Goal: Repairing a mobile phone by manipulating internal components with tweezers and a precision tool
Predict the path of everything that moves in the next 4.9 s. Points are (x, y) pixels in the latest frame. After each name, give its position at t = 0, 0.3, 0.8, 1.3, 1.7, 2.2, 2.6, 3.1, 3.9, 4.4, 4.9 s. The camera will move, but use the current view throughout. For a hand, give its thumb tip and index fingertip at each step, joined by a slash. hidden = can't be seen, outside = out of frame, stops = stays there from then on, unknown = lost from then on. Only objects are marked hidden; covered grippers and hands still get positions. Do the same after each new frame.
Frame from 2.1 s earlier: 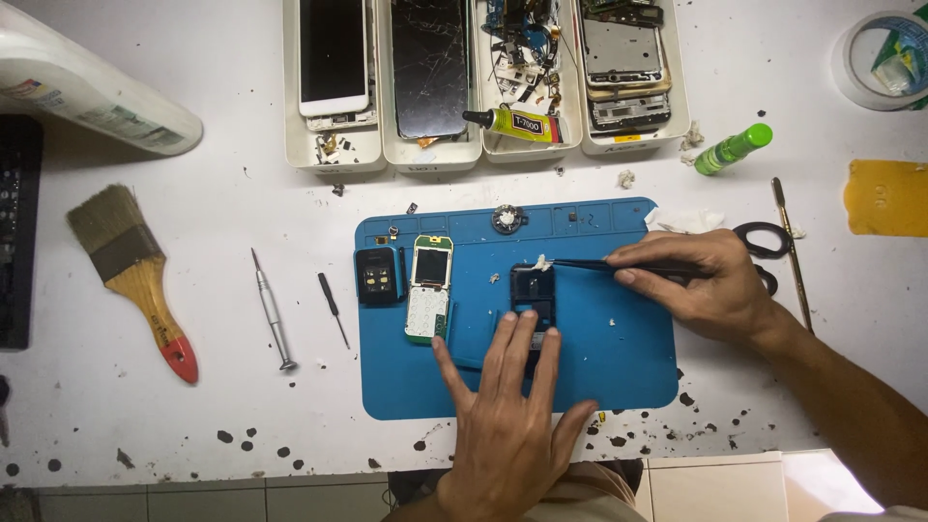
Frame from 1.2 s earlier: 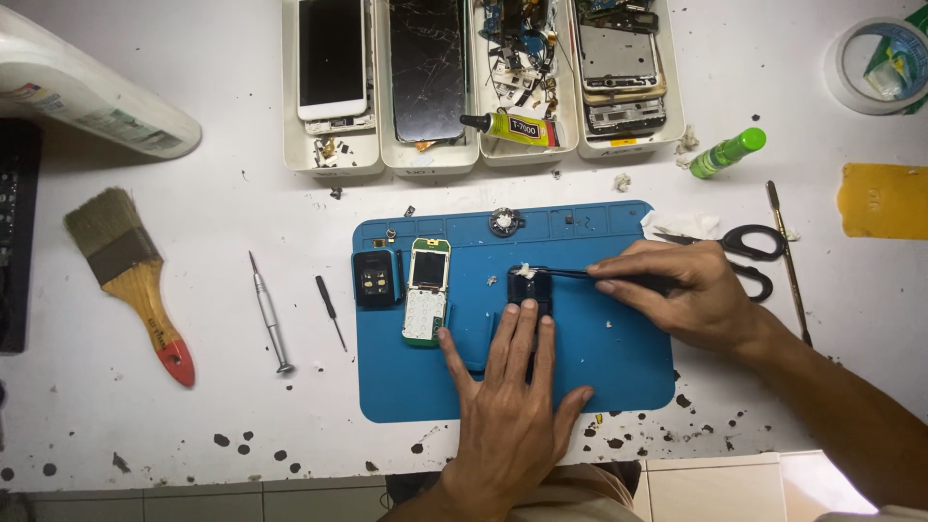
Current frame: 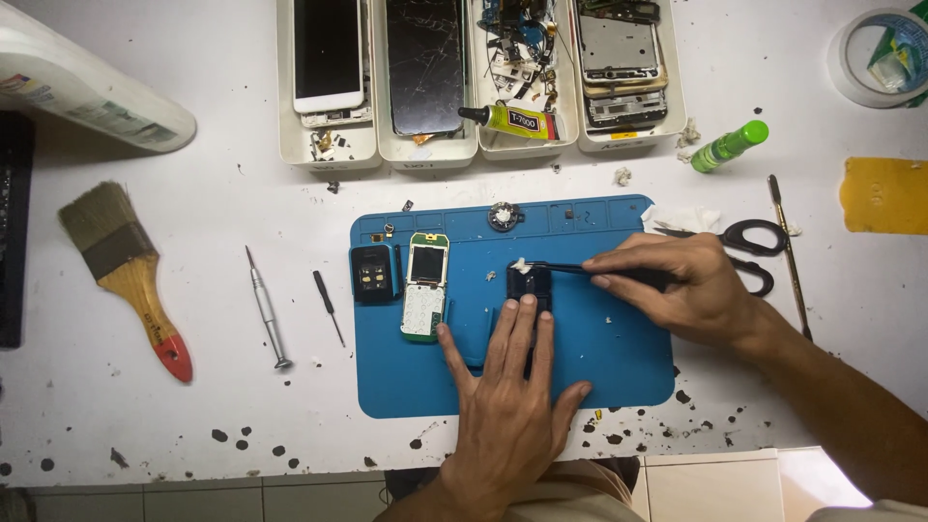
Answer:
right hand: (599, 285)/(587, 265) (590, 289)/(579, 267) (601, 284)/(590, 264) (593, 287)/(584, 267) (589, 292)/(577, 269) (605, 283)/(595, 260) (609, 300)/(597, 276) (609, 294)/(596, 272) (596, 289)/(585, 267) (594, 296)/(584, 274) (619, 300)/(603, 271)

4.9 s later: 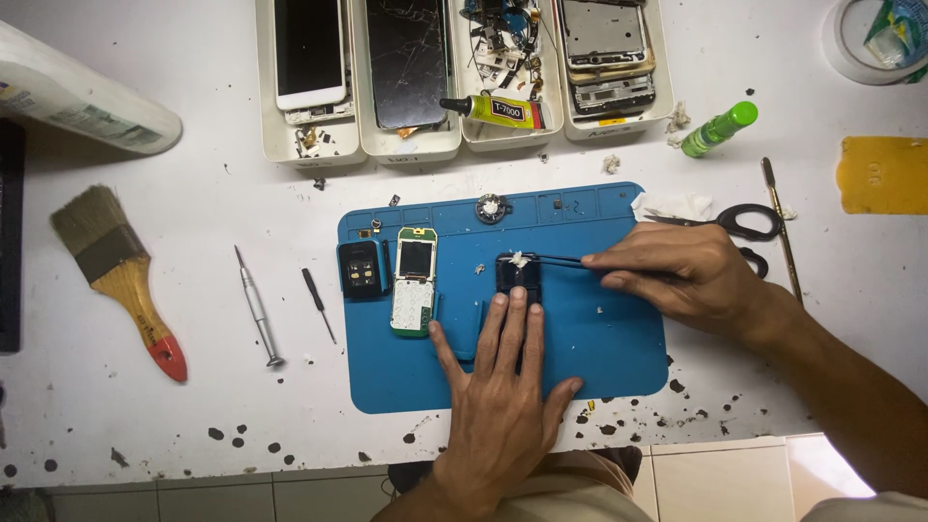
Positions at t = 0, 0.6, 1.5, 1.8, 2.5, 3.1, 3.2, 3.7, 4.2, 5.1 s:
black tweezers: (600, 265) (611, 257) (604, 257) (607, 252) (605, 264) (605, 263) (618, 265) (627, 273) (622, 271) (607, 271)
small white tissue wad: (519, 260) (524, 246) (525, 249) (527, 248) (529, 267) (555, 288) (555, 288) (554, 288) (550, 283) (532, 277)
left hand: (584, 381)/(540, 308) (546, 364)/(537, 311) stops
right hand: (609, 289)/(592, 259) (623, 282)/(603, 250) (602, 271)/(588, 248) (605, 260)/(594, 240) (602, 271)/(591, 253) (609, 275)/(596, 255) (629, 284)/(612, 259) (637, 290)/(614, 271) (633, 288)/(611, 266) (608, 285)/(588, 268)

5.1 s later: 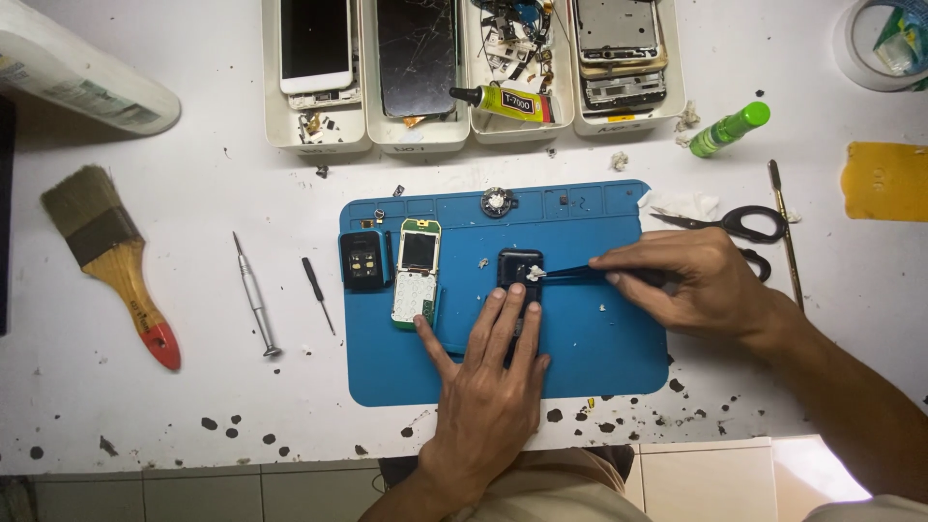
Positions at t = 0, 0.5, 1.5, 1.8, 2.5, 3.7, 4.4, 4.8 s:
left hand: (547, 357)/(539, 308) (560, 348)/(537, 285) (557, 345)/(536, 282) (556, 343)/(533, 282) (555, 346)/(546, 326) (531, 373)/(546, 337) stops

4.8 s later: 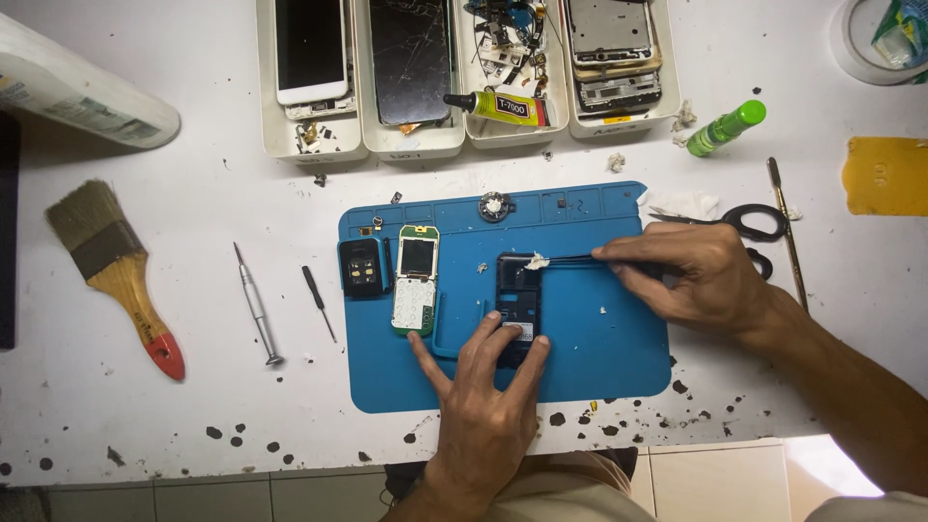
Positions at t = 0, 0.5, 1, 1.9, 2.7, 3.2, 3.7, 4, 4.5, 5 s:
small white tissue wad: (536, 261) (535, 276) (535, 284) (536, 252) (540, 262) (545, 261) (539, 260) (547, 253) (546, 256) (542, 262)

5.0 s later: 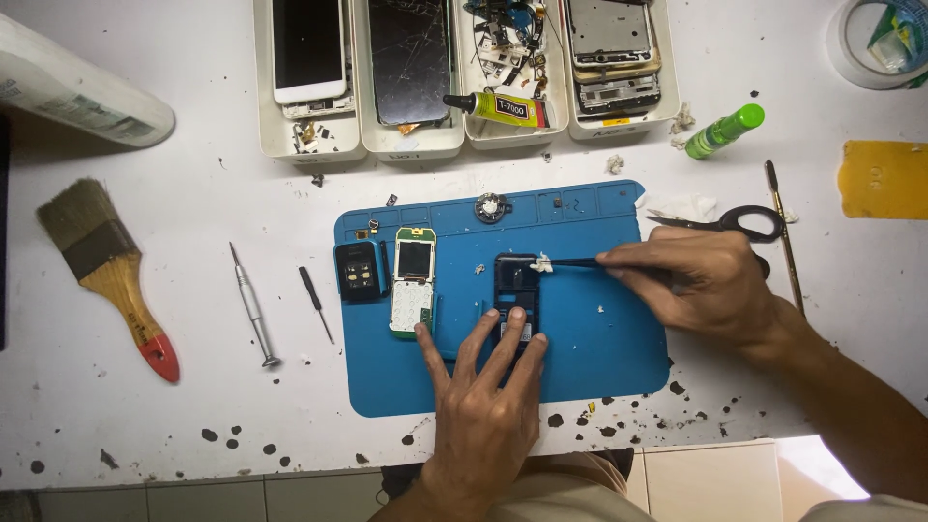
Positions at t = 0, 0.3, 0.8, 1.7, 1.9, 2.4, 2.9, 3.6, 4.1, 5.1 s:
black tweezers: (616, 262) (626, 261) (653, 232) (656, 234) (657, 237) (626, 235) (592, 226) (607, 215) stops
small white tissue wad: (541, 264) (551, 265) (571, 225) (564, 244) (566, 253) (551, 277) (547, 276) (546, 274) (549, 270) (553, 270)
blue phone front frame: (458, 329) (458, 329) (448, 320) (432, 286) (431, 256) (423, 256) stops
left hand: (544, 368)/(545, 340) (542, 371)/(546, 340) (527, 373)/(528, 325) (499, 342)/(502, 295) (471, 325)/(500, 283) (502, 325)/(524, 284) (513, 317)/(548, 283) (511, 310)/(546, 284) (524, 320)/(536, 292) (525, 317)/(538, 291)
right hand: (610, 276)/(602, 258) (625, 278)/(610, 261) (652, 246)/(644, 219) (645, 252)/(651, 221) (647, 258)/(662, 216) (617, 263)/(611, 219) (583, 250)/(578, 218) (595, 231)/(600, 201) (592, 233)/(599, 209) (588, 229)/(596, 209)

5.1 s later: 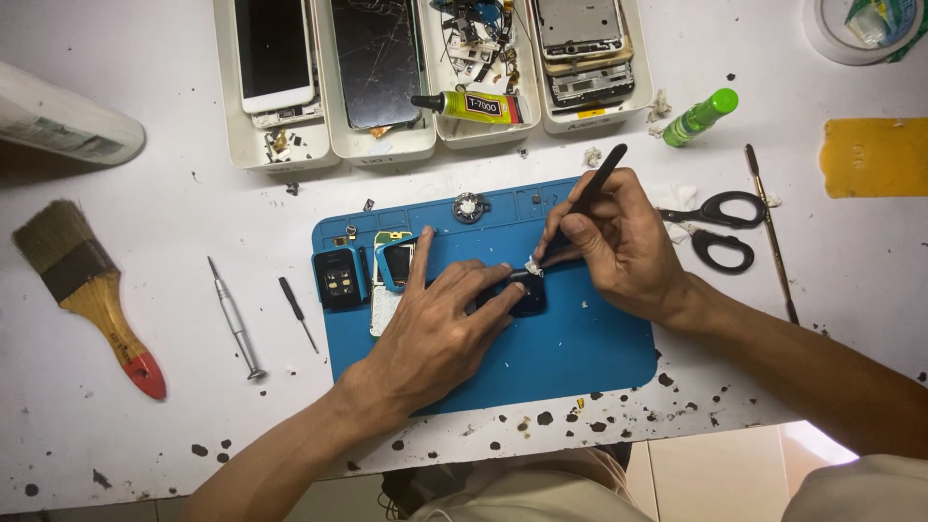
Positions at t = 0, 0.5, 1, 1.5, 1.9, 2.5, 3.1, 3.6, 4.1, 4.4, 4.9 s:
black tweezers: (581, 203) (584, 206) (587, 206) (596, 200) (569, 207) (587, 205) (556, 214) (544, 219) (567, 195) (549, 218) (591, 201)
small white tissue wad: (534, 267) (532, 267) (534, 265) (531, 254) (517, 267) (519, 258) (507, 270) (504, 268) (510, 262) (505, 268) (532, 268)
left hand: (509, 315)/(521, 289) (509, 314)/(521, 288) (510, 314)/(521, 290) (508, 312)/(520, 290) (504, 310)/(520, 289) (506, 314)/(520, 290) (492, 315)/(509, 293) stops
right hand: (567, 224)/(574, 203) (569, 226)/(576, 205) (570, 224)/(580, 205) (579, 218)/(590, 201) (552, 226)/(561, 205) (570, 219)/(577, 202) (541, 232)/(548, 213) (528, 240)/(536, 224) (548, 216)/(558, 194) (536, 237)/(540, 216) (573, 221)/(585, 199)

